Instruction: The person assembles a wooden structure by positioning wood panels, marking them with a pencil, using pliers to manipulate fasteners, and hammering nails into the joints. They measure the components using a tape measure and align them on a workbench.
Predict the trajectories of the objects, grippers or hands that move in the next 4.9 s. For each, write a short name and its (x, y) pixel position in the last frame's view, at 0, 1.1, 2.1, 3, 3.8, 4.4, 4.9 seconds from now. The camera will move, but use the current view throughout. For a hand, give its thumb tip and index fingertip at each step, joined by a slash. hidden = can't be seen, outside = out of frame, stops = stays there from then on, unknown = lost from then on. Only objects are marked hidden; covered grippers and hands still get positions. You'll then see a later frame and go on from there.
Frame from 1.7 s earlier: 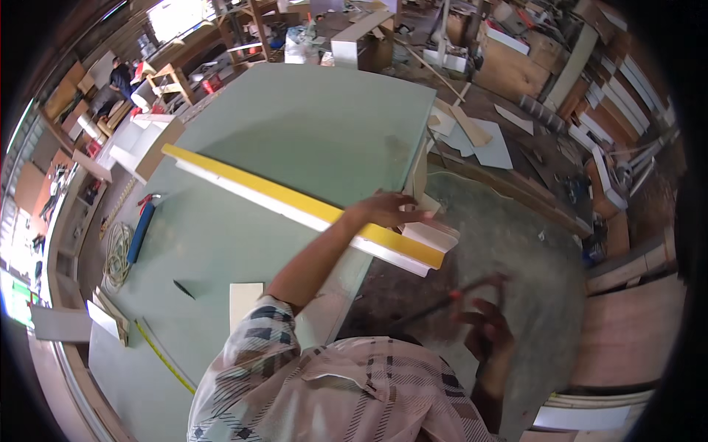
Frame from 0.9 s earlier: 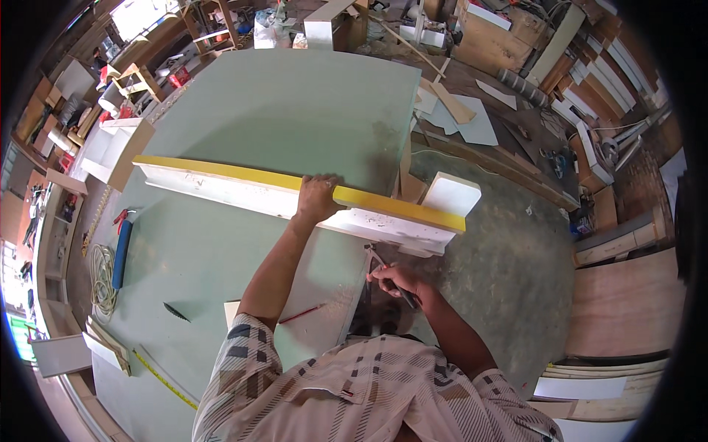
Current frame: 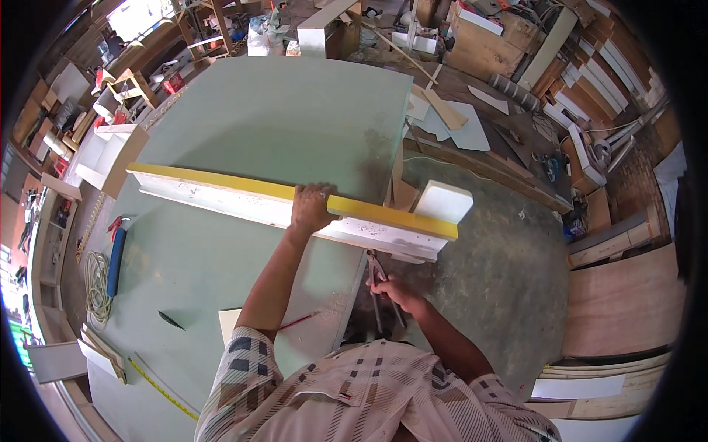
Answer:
long wooden T-shaped fence with yellow edge: (290, 206) (253, 252) (244, 258) (287, 279) (317, 328) (344, 250) (335, 239)
long-handled pincer pliers: (382, 287) (389, 246) (353, 231) (360, 227) (333, 235) stops
left hand: (340, 215)/(331, 189) (314, 287)/(315, 259) (290, 276)/(279, 251) (389, 315)/(388, 316) (385, 339)/(379, 353) (406, 290)/(399, 307) (407, 282)/(403, 299)
right hand: (374, 286)/(370, 282) (397, 249)/(384, 242) (356, 251)/(351, 239) (370, 226)/(371, 225) (334, 236)/(332, 232) stops

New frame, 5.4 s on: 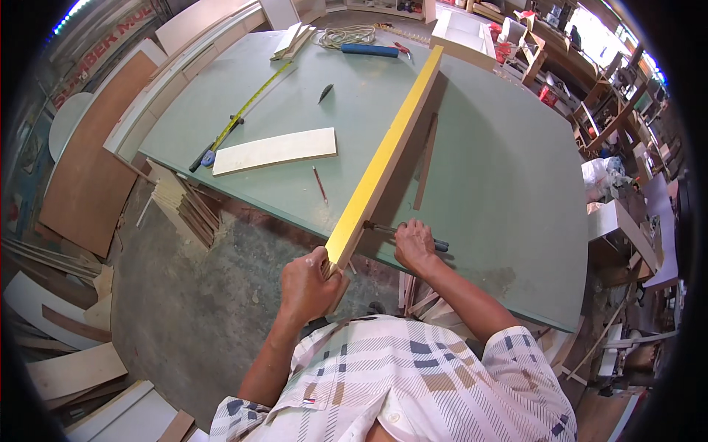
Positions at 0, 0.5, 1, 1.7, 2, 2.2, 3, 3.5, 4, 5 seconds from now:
long wooden T-shaped fence with yellow edge: (385, 164) (383, 160) (384, 161) (373, 159) (371, 158) (368, 157) (364, 157) (366, 157) (383, 158) (403, 155)
long-handled pincer pliers: (404, 235) (404, 237) (403, 235) (405, 240) (395, 239) (395, 232) (407, 221) (407, 221) (405, 196) (411, 237)
left hand: (337, 269)/(325, 265) (338, 270)/(324, 266) (337, 271)/(326, 265) (323, 264)/(310, 257) (320, 262)/(307, 256) (323, 262)/(309, 254) (330, 264)/(321, 255) (334, 265)/(325, 259) (327, 267)/(329, 258) (339, 259)/(337, 249)
right hand: (402, 240)/(405, 230) (400, 241)/(402, 231) (403, 236)/(403, 228) (395, 242)/(402, 248) (394, 243)/(398, 242) (400, 234)/(399, 231) (406, 223)/(402, 218) (408, 222)/(406, 217) (415, 200)/(414, 198) (412, 237)/(409, 230)

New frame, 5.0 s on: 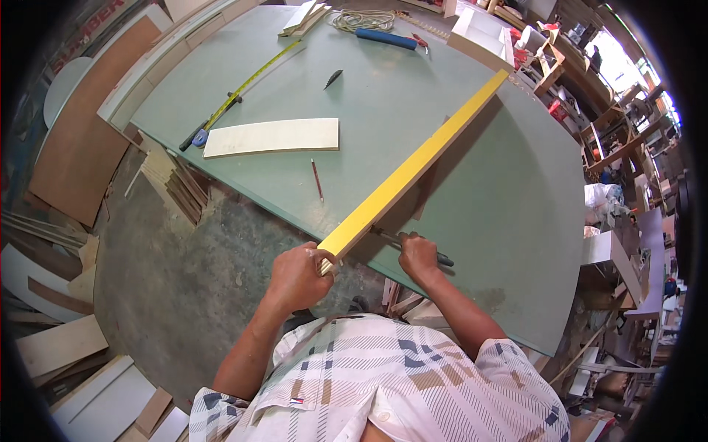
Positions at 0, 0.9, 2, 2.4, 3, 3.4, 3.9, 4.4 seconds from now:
long-handled pincer pliers: (407, 246) (395, 250) (407, 239) (388, 251) (386, 246) (389, 247) (447, 223) (397, 255)
left hand: (332, 274)/(331, 261) (400, 196)/(358, 205) (397, 191)/(368, 189) (400, 190)/(369, 189) (403, 191)/(373, 186) (402, 193)/(377, 188) (406, 193)/(380, 191) (403, 177)/(380, 189)
right hand: (408, 247)/(406, 239) (392, 249)/(398, 237) (396, 238)/(397, 238) (388, 256)/(392, 244) (383, 255)/(386, 253) (391, 252)/(396, 248) (445, 221)/(445, 221) (394, 255)/(397, 248)

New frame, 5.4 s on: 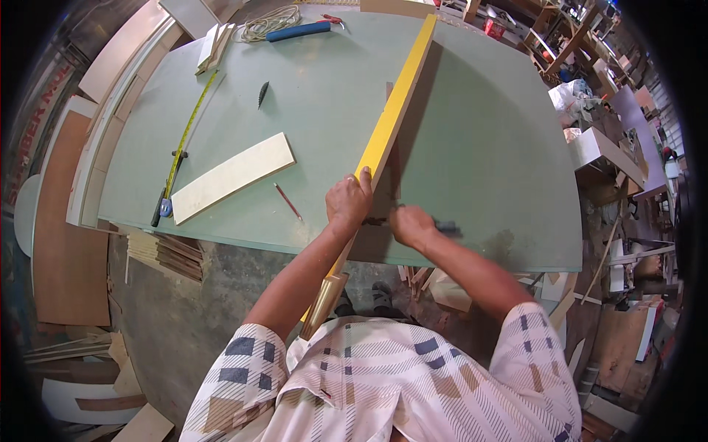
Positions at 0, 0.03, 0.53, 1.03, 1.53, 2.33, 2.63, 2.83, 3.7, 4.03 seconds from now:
long-handled pincer pliers: (409, 224) (409, 220) (410, 212) (396, 247) (391, 246) (408, 214) (402, 231) (397, 243) (408, 209) (404, 239)
right hand: (396, 222)/(398, 218) (397, 220)/(398, 216) (404, 217)/(406, 217) (383, 246)/(390, 248) (376, 240)/(379, 246) (392, 228)/(406, 222) (384, 233)/(394, 243) (377, 231)/(382, 244) (391, 223)/(404, 222) (383, 228)/(383, 239)

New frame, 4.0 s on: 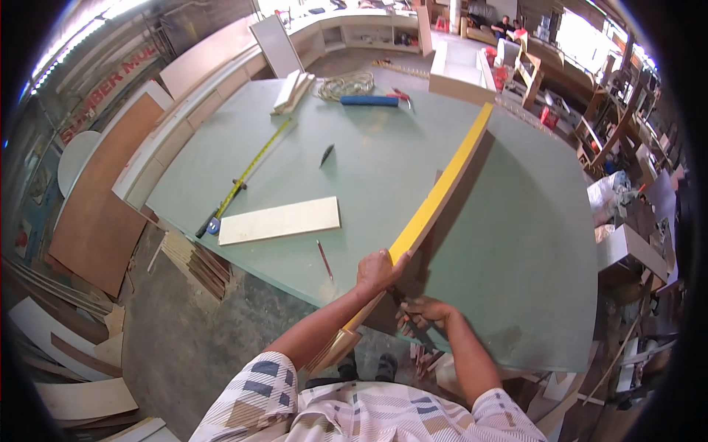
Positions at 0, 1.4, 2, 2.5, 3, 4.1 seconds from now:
long wooden T-shaped fence with yellow edge: (420, 227) (410, 240) stops
long-handled pincer pliers: (416, 318) (479, 296) stops
hammer with black grip: (220, 210) (220, 210) (220, 210) (228, 207) (219, 178) (221, 139)
blue tape measure with extended yellow blade: (239, 185) (239, 185) (239, 185) (239, 185) (221, 182) (224, 179)
left hand: (408, 251)/(384, 259) (105, 438)/(134, 428) (202, 258)/(201, 251) (216, 235)/(216, 228) (217, 199)/(219, 199) (228, 173)/(229, 172)
right hand: (402, 304)/(400, 314) (268, 262)/(271, 249) (227, 239)/(231, 235) (225, 205)/(232, 203) (242, 252)/(248, 252) (297, 371)/(319, 355)

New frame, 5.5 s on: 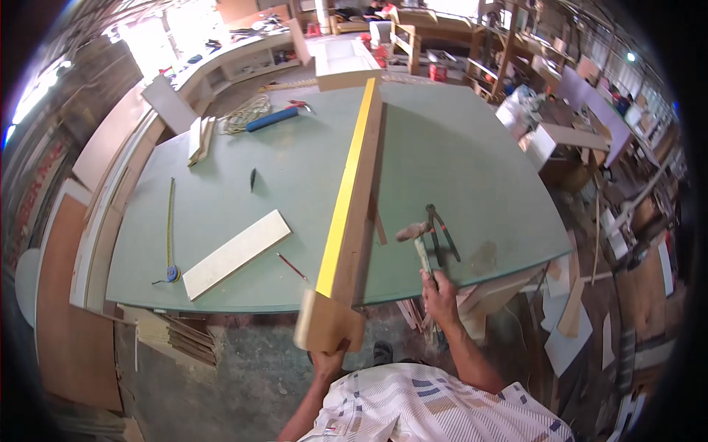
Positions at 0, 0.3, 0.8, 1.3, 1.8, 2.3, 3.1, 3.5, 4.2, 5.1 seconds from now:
long wooden T-shaped fence with yellow edge: (348, 204) (317, 206) (303, 214) (295, 210) (293, 206) (293, 209) (333, 196) (378, 211) (408, 201) (378, 193)
long-handled pincer pliers: (440, 232) (440, 232) (440, 232) (440, 232) (440, 232) (440, 232) (440, 232) (440, 232) (474, 287) (400, 285)
hammer with black grip: (424, 260) (381, 249) (311, 217) (303, 226) (301, 226) (305, 216) (477, 251) (487, 255) stops
left hand: (348, 335)/(336, 328) (284, 320)/(288, 309) (269, 317)/(278, 308) (263, 315)/(274, 311) (260, 312)/(269, 306) (263, 315)/(272, 308) (290, 309)/(283, 285) (343, 320)/(340, 302) (397, 330)/(395, 308) (406, 321)/(399, 304)
right hand: (424, 273)/(423, 275) (392, 261)/(391, 241) (329, 219)/(323, 200) (325, 231)/(321, 216) (322, 235)/(319, 220) (329, 231)/(326, 217) (473, 237)/(470, 239) (426, 253)/(445, 240) (468, 287)/(466, 274) (427, 266)/(432, 258)

